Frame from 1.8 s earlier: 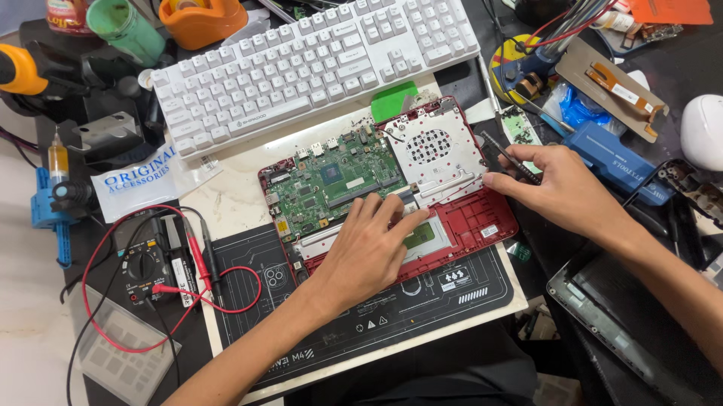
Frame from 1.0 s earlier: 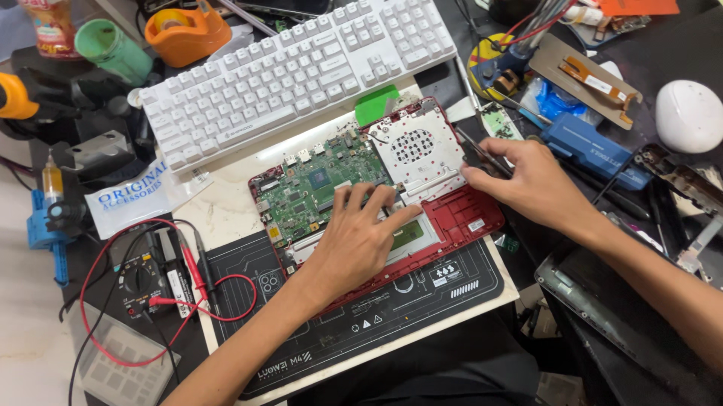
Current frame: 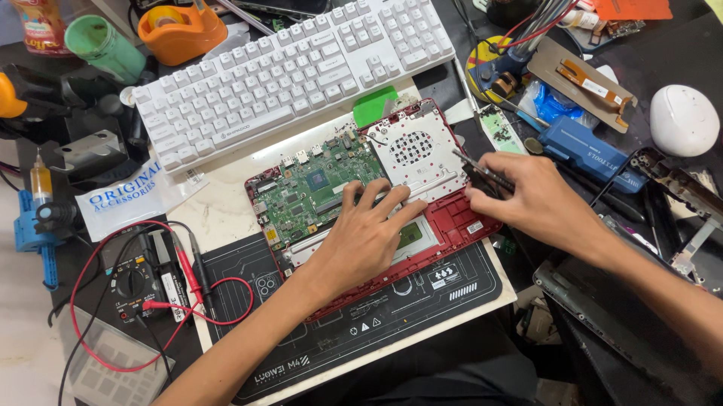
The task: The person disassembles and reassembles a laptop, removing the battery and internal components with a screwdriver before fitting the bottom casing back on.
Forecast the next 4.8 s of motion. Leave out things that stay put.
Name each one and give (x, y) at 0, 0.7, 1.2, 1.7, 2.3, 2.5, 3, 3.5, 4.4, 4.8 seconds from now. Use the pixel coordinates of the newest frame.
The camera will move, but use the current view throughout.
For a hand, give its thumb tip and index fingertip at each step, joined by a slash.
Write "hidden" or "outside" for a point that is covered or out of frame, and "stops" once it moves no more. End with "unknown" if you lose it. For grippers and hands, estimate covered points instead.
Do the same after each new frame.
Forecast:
dark metal tweezers: (483, 171) (480, 175) (481, 170) (498, 169) (499, 168) (497, 166) (485, 166) (502, 157) (495, 156) (495, 156)
small black laptop speaker: hidden hidden hidden hidden hidden hidden (464, 176) (480, 181) (479, 192) (481, 197)
left hand: (391, 230)/(421, 201) (401, 230)/(434, 202) (393, 225)/(408, 196) (412, 227)/(428, 201) (438, 225)/(455, 195) (441, 223)/(459, 193) (445, 225)/(456, 189) (439, 222)/(458, 193) (444, 228)/(468, 194) (448, 233)/(482, 202)
right hand: (472, 197)/(480, 186) (467, 196)/(480, 184) (464, 188)/(477, 182) (477, 189)/(484, 178) (482, 188)/(488, 180) (480, 187)/(487, 180) (465, 186)/(475, 176) (480, 177)/(482, 169) (478, 184)/(486, 175) (477, 184)/(487, 176)

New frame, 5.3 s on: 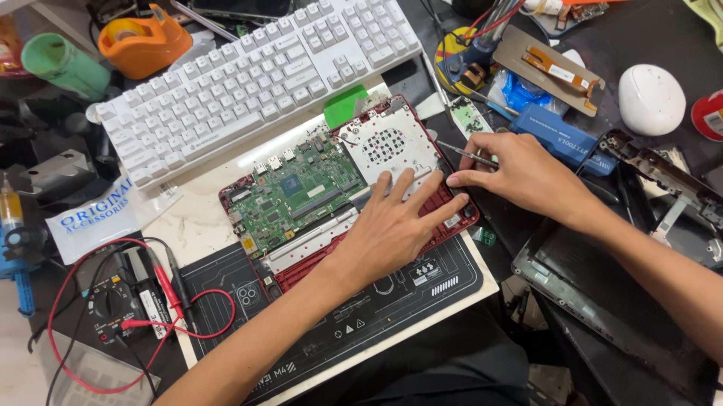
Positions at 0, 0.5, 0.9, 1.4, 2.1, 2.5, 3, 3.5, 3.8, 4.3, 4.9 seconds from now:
black flat laptop battery: (610, 284) (610, 284) (610, 284) (610, 284) (653, 265) outside (624, 206) (403, 211) (371, 230) (373, 238) (368, 244)
laptop bottom casing: (638, 255) (638, 255) (638, 255) (638, 255) (638, 255) (636, 256) (625, 265) stops
left hand: (433, 227)/(465, 195) (440, 231)/(464, 199) (361, 202)/(370, 175) (392, 215)/(403, 191) (544, 292)/(570, 274) (563, 306)/(598, 287) (426, 181)/(433, 186) (284, 259)/(278, 227) (273, 289)/(259, 259) (277, 295)/(264, 264) (283, 294)/(269, 260)
right hand: (453, 182)/(469, 172) (461, 162)/(463, 143) (460, 154)/(466, 132) (623, 141)/(633, 150) (642, 307)/(686, 219) outside (610, 271)/(645, 153) (505, 209)/(484, 140) (457, 205)/(439, 160) (455, 210)/(436, 168) (451, 218)/(431, 168)

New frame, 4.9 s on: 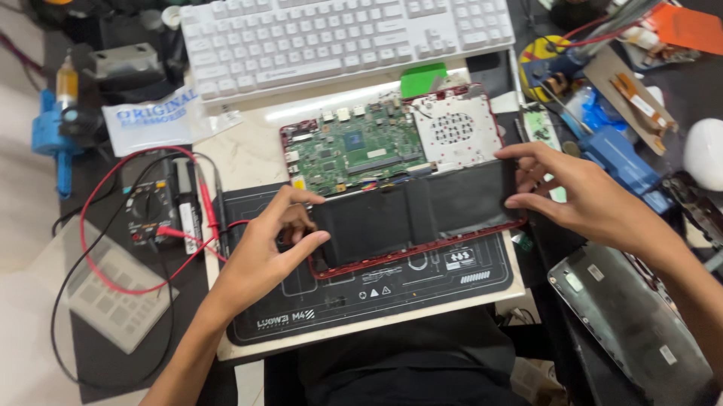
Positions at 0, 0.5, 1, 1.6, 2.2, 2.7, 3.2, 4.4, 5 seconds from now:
black flat laptop battery: (416, 212) (412, 213) (410, 213) (412, 214) (407, 213) (433, 199) stops
laptop bottom casing: (661, 299) (661, 299) (661, 299) (661, 299) (661, 299) (661, 299) (661, 299) (661, 299) (679, 294)
left hand: (327, 238)/(320, 202) (328, 240)/(320, 201) (326, 239)/(317, 203) (327, 243)/(318, 208) (353, 228)/(331, 222) (483, 205)/(465, 191) (566, 138)/(573, 126) (622, 247)/(637, 183) (635, 250)/(660, 203)
right hand: (506, 206)/(497, 153) (509, 203)/(498, 152) (501, 204)/(494, 154) (506, 216)/(493, 167) (516, 222)/(496, 174) (696, 172)/(684, 143) (704, 175)/(699, 157) outside outside

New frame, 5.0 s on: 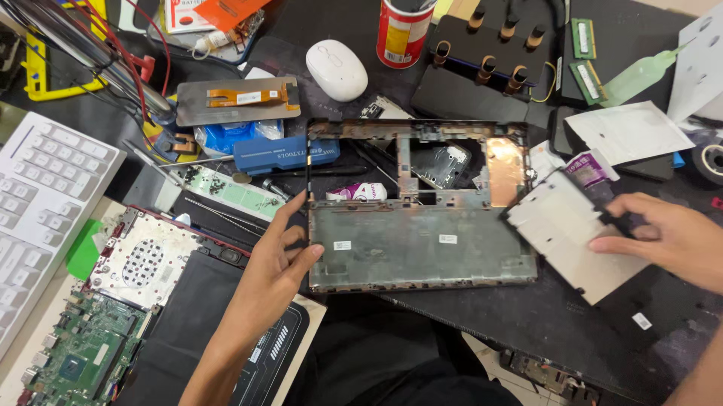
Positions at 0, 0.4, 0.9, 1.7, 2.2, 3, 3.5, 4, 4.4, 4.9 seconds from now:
laptop bottom casing: (420, 205) (454, 194) (476, 151) (470, 164) (449, 179) (328, 263) stops
black and silver cover panel: (593, 259) (642, 239) (602, 279) (602, 279) (602, 279) hidden hidden hidden hidden hidden
black and blue screwdriver: (376, 165) (376, 165) (376, 165) (380, 221) (424, 272) (315, 226) outside outside outside outside
white computer mouse: (337, 70) (337, 70) (337, 70) (337, 70) (337, 70) (337, 70) (337, 70) (333, 69) (325, 77) (311, 87)
left hand: (322, 250)/(309, 192) (353, 218)/(342, 161) (391, 144)/(395, 91) (392, 180)/(407, 132) (361, 183)/(363, 147) (309, 275)/(323, 240) (53, 384)/(92, 381) outside outside outside
right hand: (597, 246)/(606, 227) (650, 210)/(661, 189) (431, 339)/(410, 311) (419, 255)/(429, 232) (470, 323)/(466, 281) (390, 296)/(376, 265) (324, 94)/(333, 71) (326, 89)/(326, 52) (327, 99)/(320, 67) (318, 109)/(303, 76)

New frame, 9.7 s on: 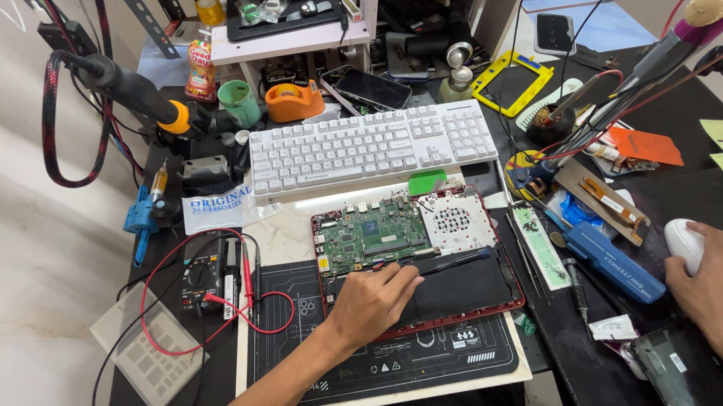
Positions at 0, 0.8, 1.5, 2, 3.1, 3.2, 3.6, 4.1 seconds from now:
black and blue screwdriver: (443, 265) (571, 237) outside (693, 249) (674, 249) (680, 250) (717, 251) (710, 254)
white computer mouse: (686, 245) (704, 241) stops
left hand: (419, 282)/(410, 279) (527, 257)/(523, 253) (547, 212)/(542, 204) (529, 220)/(530, 215) (564, 227)/(546, 225) (566, 231)/(545, 232) (563, 242)/(556, 241) (561, 237)/(557, 234)
right hand: (678, 259)/(696, 232) (630, 267)/(636, 227) outside (693, 253)/(717, 237) (685, 254)/(709, 240) (692, 254)/(719, 241) (718, 253)/outside (711, 256)/outside

